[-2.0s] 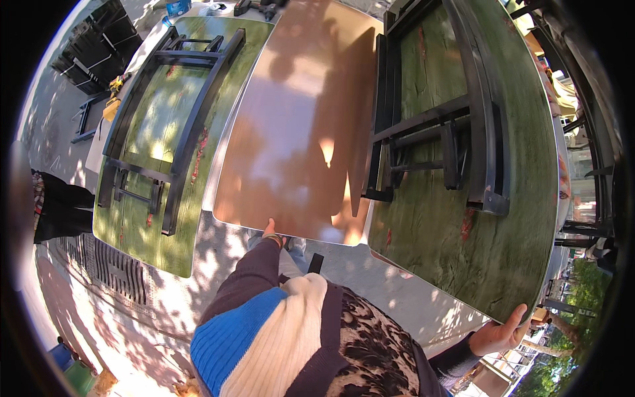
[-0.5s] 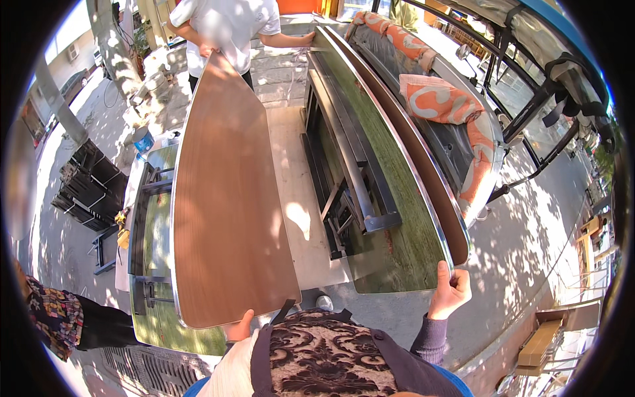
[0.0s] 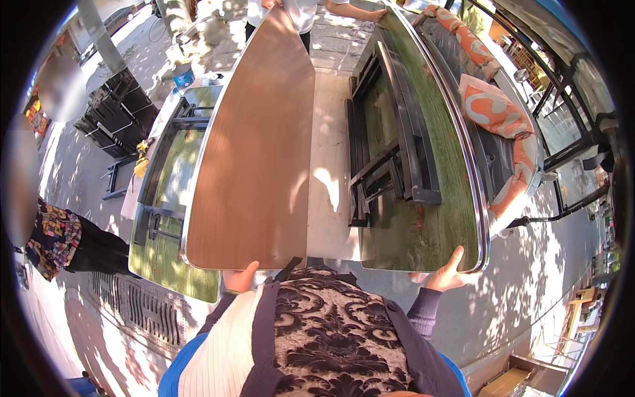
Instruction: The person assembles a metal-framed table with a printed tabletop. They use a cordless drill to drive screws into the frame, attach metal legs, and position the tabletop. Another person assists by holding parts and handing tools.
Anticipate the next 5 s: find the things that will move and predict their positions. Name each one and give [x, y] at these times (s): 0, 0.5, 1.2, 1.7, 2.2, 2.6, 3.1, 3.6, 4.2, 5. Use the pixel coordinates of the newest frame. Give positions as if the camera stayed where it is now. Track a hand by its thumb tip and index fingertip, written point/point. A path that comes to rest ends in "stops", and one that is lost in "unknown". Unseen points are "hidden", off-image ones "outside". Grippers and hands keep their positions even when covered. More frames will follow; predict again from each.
green table with folded black legs: [417, 159] [284, 144] stops
green printed tabletop with brown back: [256, 154] [227, 181] [172, 180] [215, 197] [275, 162] [261, 155] [243, 147] [256, 113] stops
green table with folded black legs: [171, 189] [171, 189] [171, 189] [171, 189] [171, 189] [163, 197] [160, 189] [173, 184] [157, 190] [165, 210]
left hand: [255, 264]/[248, 257] [286, 271]/[287, 266] [274, 268]/[255, 235] [278, 275]/[271, 244] [219, 287]/[227, 290] [213, 292]/[219, 300] [196, 295]/[210, 290] [200, 296]/[214, 294] [191, 299]/[207, 300] [180, 307]/[192, 302]
right hand: [461, 247]/[481, 259] [459, 283]/[472, 288] [282, 265]/[293, 244] [308, 268]/[315, 252] [346, 266]/[352, 262] [334, 266]/[344, 263] [316, 260]/[325, 249] [299, 190]/[308, 187] [223, 244]/[233, 254] [257, 265]/[263, 277]

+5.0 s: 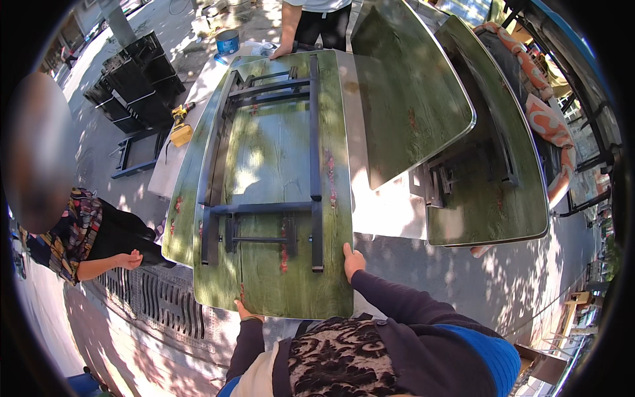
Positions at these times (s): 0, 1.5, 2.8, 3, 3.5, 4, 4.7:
green table with folded black legs: [273, 174] [297, 192] [431, 174] [500, 171] [504, 128] [506, 135] [500, 126]
left hand: [234, 299]/[248, 292] [249, 386]/[245, 361] [451, 302]/[449, 288] [443, 280]/[439, 278] [455, 250]/[457, 228] [445, 247]/[434, 213] [447, 226]/[438, 195]
right hand: [346, 243]/[347, 256] [446, 247]/[421, 245] [384, 222]/[380, 222] [391, 248]/[389, 248] [500, 229]/[489, 222] [524, 207]/[515, 204] [522, 181]/[512, 189]

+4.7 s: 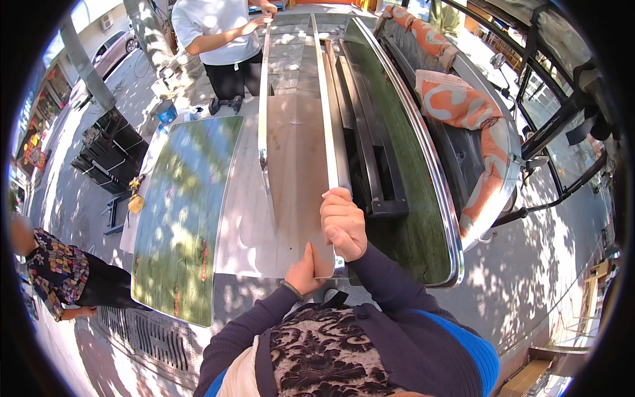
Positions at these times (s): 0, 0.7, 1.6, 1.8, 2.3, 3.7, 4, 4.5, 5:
green printed tabletop with brown back: [267, 119] [267, 119] [267, 119] [267, 119] [223, 148] [122, 235] [137, 230] [147, 226] [147, 221]
green table with folded black legs: [329, 149] [314, 171] [351, 167] [370, 164] [378, 151] stops
left hand: [323, 275]/[307, 242] [319, 275]/[303, 242] [326, 291]/[319, 262] [294, 296]/[291, 267] [256, 246]/[236, 200] [132, 303]/[145, 301] [141, 308]/[150, 306] [152, 306]/[159, 306] [148, 305]/[154, 306]
right hand: [329, 231]/[337, 238] [441, 274]/[474, 266] [449, 263]/[460, 254] [389, 310]/[391, 309] [284, 232]/[277, 246] [201, 329]/[197, 338] [208, 335]/[205, 339] [211, 328]/[206, 334] [209, 328]/[209, 340]

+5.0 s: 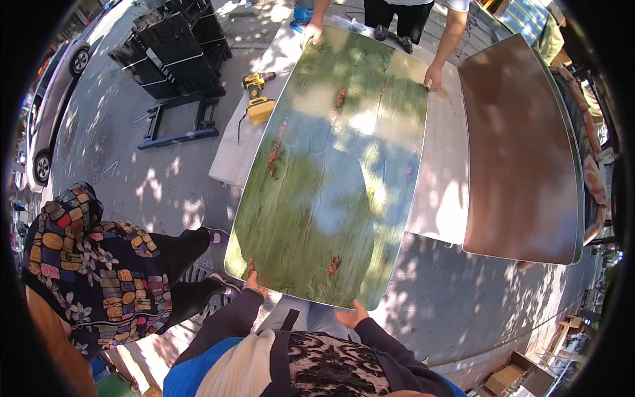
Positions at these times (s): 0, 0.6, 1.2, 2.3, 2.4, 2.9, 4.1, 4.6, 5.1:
green printed tabletop with brown back: [332, 159] [343, 154] [347, 156] [356, 153] [354, 155] [350, 165] [350, 123] stops
black metal folding leg frame: [179, 122] [179, 122] [179, 122] [179, 122] [179, 122] [179, 122] [179, 122] [179, 122] [158, 121]
left hand: [253, 270]/[260, 270] [258, 268]/[267, 266] [248, 256]/[266, 256] [249, 258]/[264, 255] [245, 259]/[258, 257] [252, 251]/[252, 257] [156, 155]/[155, 161] [166, 170]/[167, 172] [152, 167]/[155, 167]
right hand: [355, 299]/[342, 310] [357, 291]/[344, 295] [378, 283]/[359, 281] [410, 287]/[393, 288] [407, 287]/[394, 287] [406, 282]/[406, 287] [230, 207]/[236, 215] [175, 144]/[178, 130] [168, 134]/[169, 129]

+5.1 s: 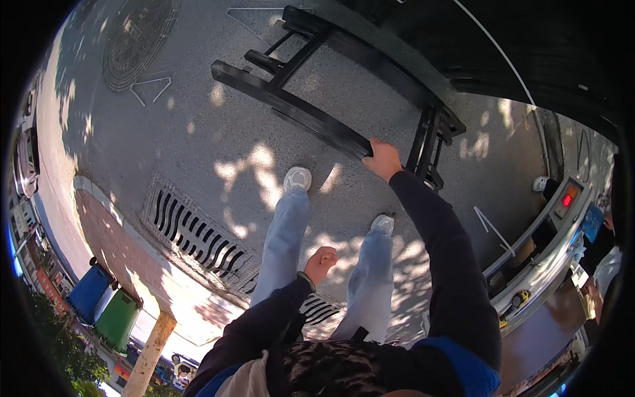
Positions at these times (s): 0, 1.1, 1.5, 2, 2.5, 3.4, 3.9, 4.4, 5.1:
black metal folding leg frame: [342, 94] outside [525, 365] [508, 328] [500, 324] [500, 320] [496, 308] [489, 313] [488, 308]
left hand: [335, 260]/[335, 252] outside [511, 391]/[509, 389] [506, 335]/[512, 337] [505, 329]/[512, 331] [530, 326]/[537, 323] [559, 249]/[573, 239] [567, 215]/[576, 214] [572, 213]/[579, 215]
right hand: [367, 160]/[372, 148] outside outside/[505, 395] [495, 359]/[498, 350] [460, 365]/[458, 369] [447, 370]/[441, 371] [398, 377]/[389, 375] [410, 369]/[397, 378] [403, 358]/[397, 367]

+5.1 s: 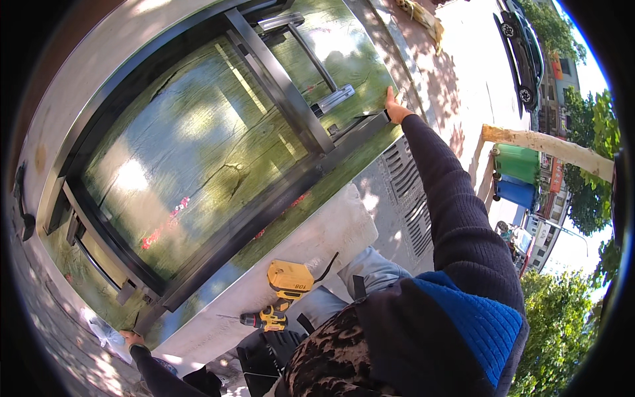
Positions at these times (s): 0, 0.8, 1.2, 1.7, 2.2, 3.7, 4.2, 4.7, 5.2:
black metal folding leg frame: [198, 154] [191, 162] [190, 163] [199, 156] [193, 160] [192, 149] [180, 175] [170, 219] [170, 219]
left hand: [136, 327]/[117, 327] [143, 322]/[120, 329] [146, 310]/[122, 323] [159, 322]/[158, 330] [141, 290]/[149, 292] [150, 286]/[160, 287] [152, 284]/[155, 289] [251, 283]/[244, 263] [159, 388]/[154, 387]
right hand: [379, 115]/[390, 86] [392, 108]/[390, 95] [398, 96]/[396, 92] [375, 95]/[375, 97] [359, 99]/[358, 111] [369, 107]/[367, 117] [364, 92]/[361, 104] [289, 285]/[272, 260] [281, 272]/[276, 257]

